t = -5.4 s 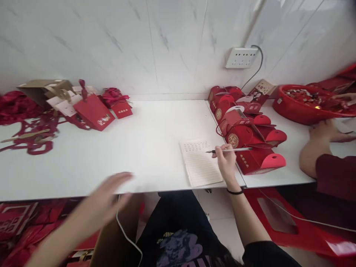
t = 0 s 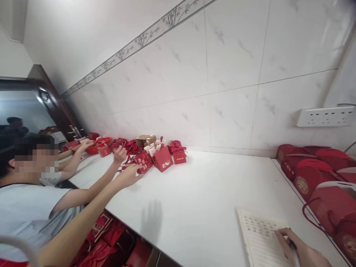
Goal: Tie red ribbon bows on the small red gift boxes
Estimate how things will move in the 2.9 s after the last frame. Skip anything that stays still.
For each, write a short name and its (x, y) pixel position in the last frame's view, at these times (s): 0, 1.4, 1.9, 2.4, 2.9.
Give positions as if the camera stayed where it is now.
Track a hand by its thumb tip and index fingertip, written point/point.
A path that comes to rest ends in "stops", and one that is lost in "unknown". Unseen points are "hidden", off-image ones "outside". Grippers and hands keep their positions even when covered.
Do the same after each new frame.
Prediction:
clear pen with black grip: (293, 248) (238, 188) (269, 188) (282, 196) (294, 201)
red gift box with rabbit picture: (163, 159) (219, 197) (242, 192) (252, 193) (257, 195)
right hand: (277, 234)/(279, 238) (221, 176)/(223, 180) (246, 165)/(244, 157) (253, 163)/(262, 168) (257, 168)/(262, 167)

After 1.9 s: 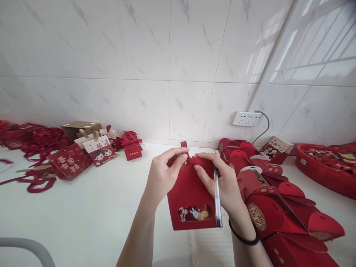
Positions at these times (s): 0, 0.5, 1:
clear pen with black grip: (217, 189) (229, 200) (238, 206)
red gift box with rabbit picture: (192, 194) (202, 197) (206, 199)
left hand: (185, 155)/(188, 151) (194, 175)/(207, 157) (196, 175)/(208, 158)
right hand: (198, 165)/(197, 156) (205, 163)/(213, 169) (208, 169)/(213, 167)

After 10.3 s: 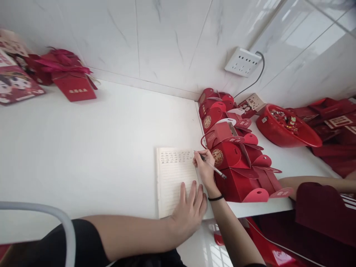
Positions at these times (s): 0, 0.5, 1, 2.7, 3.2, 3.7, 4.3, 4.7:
clear pen with black grip: (212, 166) (212, 164) (212, 164) hidden hidden hidden (140, 163) (140, 163)
red floral gift box with large Chinese characters: outside outside outside outside outside (7, 151) (78, 186) (77, 192)
left hand: (203, 208)/(206, 194) (204, 206)/(206, 195) (203, 207)/(207, 195) (32, 244)/(42, 230) outside outside (6, 189)/(27, 173) (45, 184)/(41, 173)
right hand: (195, 151)/(199, 155) (193, 155)/(198, 164) (193, 155)/(198, 164) unknown

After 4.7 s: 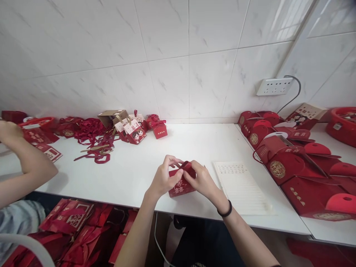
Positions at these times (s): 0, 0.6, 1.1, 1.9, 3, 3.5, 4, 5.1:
clear pen with black grip: (207, 172) (207, 172) (207, 172) (207, 172) (207, 172) (207, 172) (207, 172) (203, 190)
red floral gift box with large Chinese characters: (181, 182) (179, 180) (180, 179) (180, 180) (181, 185) (167, 196) (160, 208) (106, 266)
left hand: (183, 168)/(180, 163) (175, 171)/(184, 163) (176, 171)/(184, 162) (176, 171)/(184, 164) (179, 188)/(177, 175) (159, 194)/(159, 186) (152, 204)/(153, 192) (101, 256)/(99, 245)
right hand: (185, 170)/(187, 172) (184, 172)/(181, 168) (185, 169)/(182, 172) (185, 170)/(183, 173) (189, 172)/(187, 160) (187, 186)/(182, 181) (186, 197)/(182, 198) (209, 178)/(202, 176)

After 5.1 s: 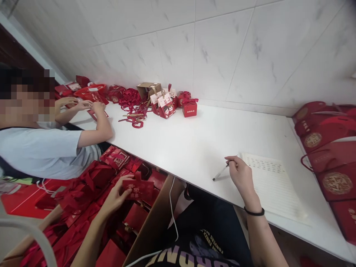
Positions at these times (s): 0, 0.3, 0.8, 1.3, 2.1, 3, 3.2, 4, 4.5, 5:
clear pen with black grip: (222, 171) (244, 174) (353, 208) (327, 181) (324, 180) (327, 181) (328, 181) (335, 184) (322, 181) (325, 181)
red floral gift box with large Chinese characters: (139, 191) (154, 178) (162, 170) hidden hidden hidden hidden hidden hidden hidden
left hand: (134, 186)/(132, 180) (149, 175)/(144, 171) unknown
right hand: (233, 163)/(225, 159) (256, 171)/(252, 166) (336, 178)/(332, 185) (296, 161)/(302, 167) (292, 165)/(301, 175) (295, 167)/(306, 176) (295, 167)/(306, 175) (303, 162)/(302, 169) (299, 162)/(294, 167) (300, 163)/(297, 167)

